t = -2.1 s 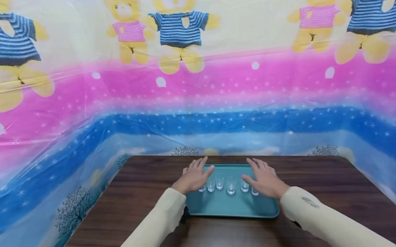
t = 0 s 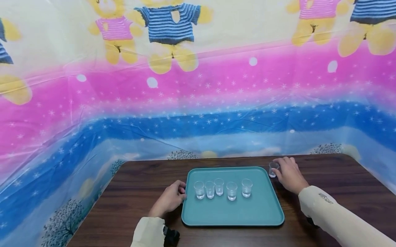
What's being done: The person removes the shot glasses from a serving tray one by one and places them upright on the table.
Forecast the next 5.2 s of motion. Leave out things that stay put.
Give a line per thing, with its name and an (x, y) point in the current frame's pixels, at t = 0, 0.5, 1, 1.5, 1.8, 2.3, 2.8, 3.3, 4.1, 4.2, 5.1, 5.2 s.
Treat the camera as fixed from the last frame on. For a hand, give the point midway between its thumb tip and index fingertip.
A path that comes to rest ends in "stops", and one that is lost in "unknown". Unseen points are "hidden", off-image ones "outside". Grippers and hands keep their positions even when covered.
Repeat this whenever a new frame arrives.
clear shot glass: (246, 188) (246, 188) (246, 188) (246, 188) (247, 188) (274, 174) (278, 176) stops
clear shot glass: (231, 191) (231, 191) (231, 191) (231, 191) (231, 191) (231, 191) (231, 191) (231, 191) (231, 191) (231, 191) (245, 185) (252, 182)
right hand: (265, 163) (265, 159) (248, 175) (240, 181) (241, 181) (266, 168) (271, 169) (268, 168) (240, 179) (236, 181) (239, 179) (246, 177)

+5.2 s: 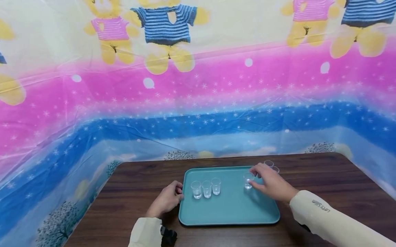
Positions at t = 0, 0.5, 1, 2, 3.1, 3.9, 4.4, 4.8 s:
clear shot glass: (248, 181) (272, 178) (277, 181) hidden (277, 181) stops
clear shot glass: (216, 186) (216, 186) (216, 186) (216, 186) (216, 187) (233, 184) (250, 185) (266, 185)
right hand: (242, 176) (266, 173) (271, 176) (247, 175) (210, 179) (227, 177) (243, 178) (259, 178)

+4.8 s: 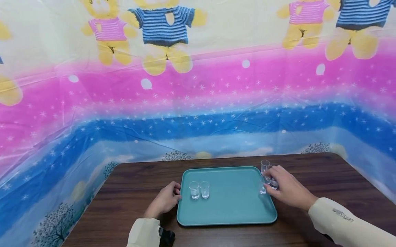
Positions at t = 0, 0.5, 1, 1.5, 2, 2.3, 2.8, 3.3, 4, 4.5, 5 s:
clear shot glass: (264, 185) (279, 188) stops
clear shot glass: (205, 190) (205, 190) (205, 190) (205, 190) (205, 190) (205, 190) (205, 190) (206, 190) (237, 188) (260, 189) (278, 194)
right hand: (257, 178) (270, 181) (268, 180) (246, 176) (222, 180) (212, 181) (200, 181) (199, 182) (229, 180) (251, 182) (268, 187)

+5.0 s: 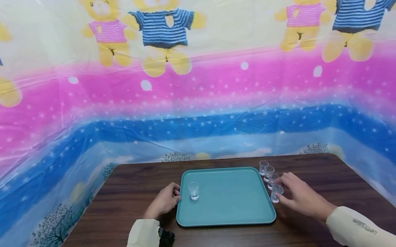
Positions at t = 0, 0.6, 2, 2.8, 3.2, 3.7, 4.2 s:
clear shot glass: (194, 191) (194, 191) (194, 191) (194, 191) (194, 191) (199, 191) (223, 192)
right hand: (267, 187) (272, 190) (219, 183) (193, 184) (187, 184) (191, 184) (215, 185)

